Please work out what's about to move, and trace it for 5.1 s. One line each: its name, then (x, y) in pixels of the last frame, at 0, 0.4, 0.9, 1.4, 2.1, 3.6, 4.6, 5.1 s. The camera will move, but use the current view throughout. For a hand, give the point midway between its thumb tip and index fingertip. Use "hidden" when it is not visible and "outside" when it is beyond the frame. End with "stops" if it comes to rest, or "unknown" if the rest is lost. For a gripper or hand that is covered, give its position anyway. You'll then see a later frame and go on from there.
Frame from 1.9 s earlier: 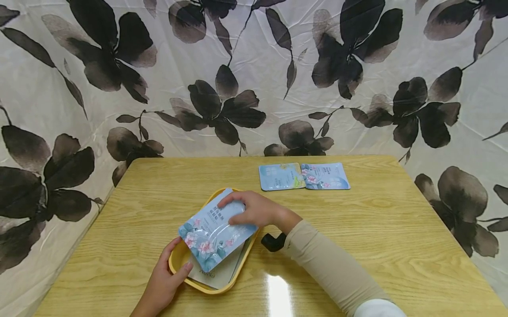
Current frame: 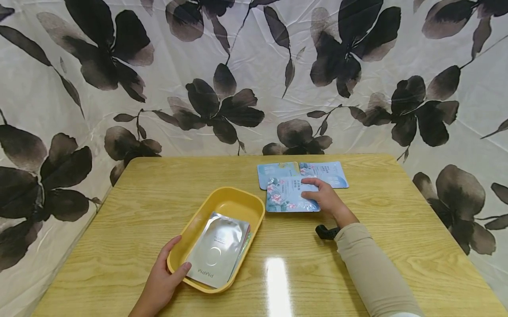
blue floral face mask packet: (293, 195) (288, 203) (284, 202) stops
right hand: (292, 186) (286, 194) (282, 194) (284, 196) (283, 194) (289, 182) (251, 192) (230, 203)

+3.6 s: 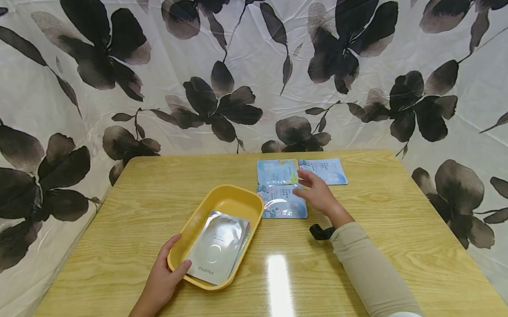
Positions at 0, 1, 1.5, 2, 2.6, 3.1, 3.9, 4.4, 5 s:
right hand: (288, 179) (250, 190) (229, 201) (222, 212) (221, 220) (222, 221) (218, 223) (215, 232) (222, 219)

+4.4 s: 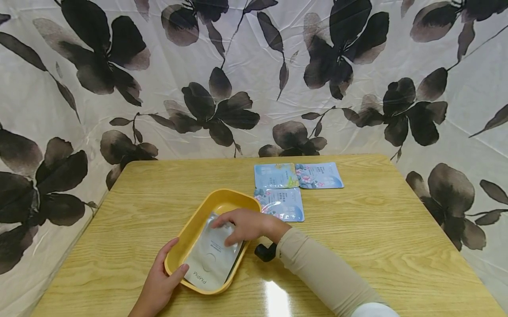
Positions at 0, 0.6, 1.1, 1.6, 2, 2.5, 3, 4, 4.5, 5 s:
pale green and silver face mask packet: (214, 251) (216, 243) (225, 225) (240, 211) (252, 206) (269, 202) (286, 199) (312, 199) (321, 198) (331, 201)
right hand: (212, 235) (219, 222) (232, 209) (248, 198) (261, 196) (280, 194) (295, 197) (323, 201) (332, 202) (337, 200)

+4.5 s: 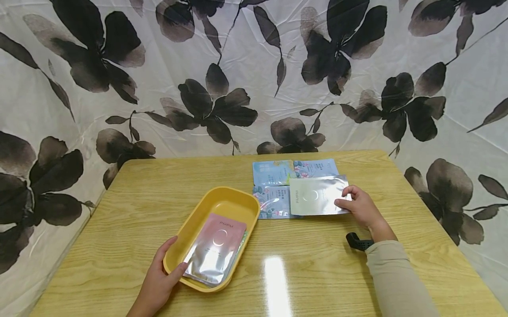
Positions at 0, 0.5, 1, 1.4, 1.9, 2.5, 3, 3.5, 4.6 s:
pale green and silver face mask packet: (320, 195) (329, 198) (332, 200) (328, 201) stops
right hand: (330, 199) (336, 197) (338, 196) (335, 197) (332, 195) (334, 192) (339, 190) (326, 190) (251, 198)

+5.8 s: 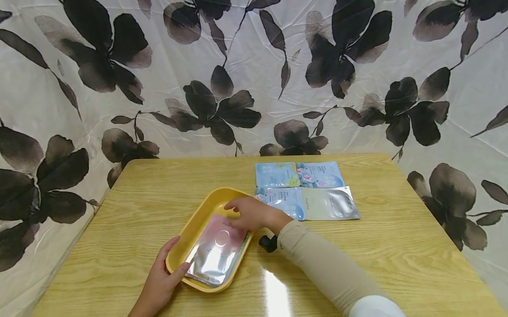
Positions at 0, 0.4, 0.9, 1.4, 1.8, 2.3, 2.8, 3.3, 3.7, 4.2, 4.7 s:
pink and silver face mask packet: (217, 250) (217, 250) (217, 251) (217, 248) (215, 248) (215, 246) (212, 244) (217, 237) (222, 230) (235, 217) (255, 206)
right hand: (220, 214) (219, 216) (218, 219) (217, 223) (213, 232) (213, 236) (216, 231) (222, 225) (229, 219) (244, 211) (262, 205)

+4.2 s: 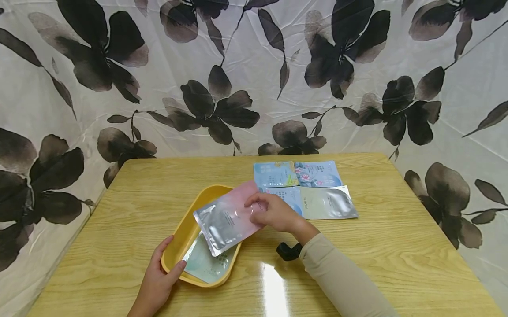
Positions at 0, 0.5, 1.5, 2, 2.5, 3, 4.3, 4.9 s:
pink and silver face mask packet: (232, 217) (252, 206) (284, 203) (287, 213) (282, 222) (282, 228) (280, 234) (281, 235)
right hand: (241, 212) (259, 205) (288, 206) (290, 216) (285, 222) (285, 228) (284, 233) (288, 231)

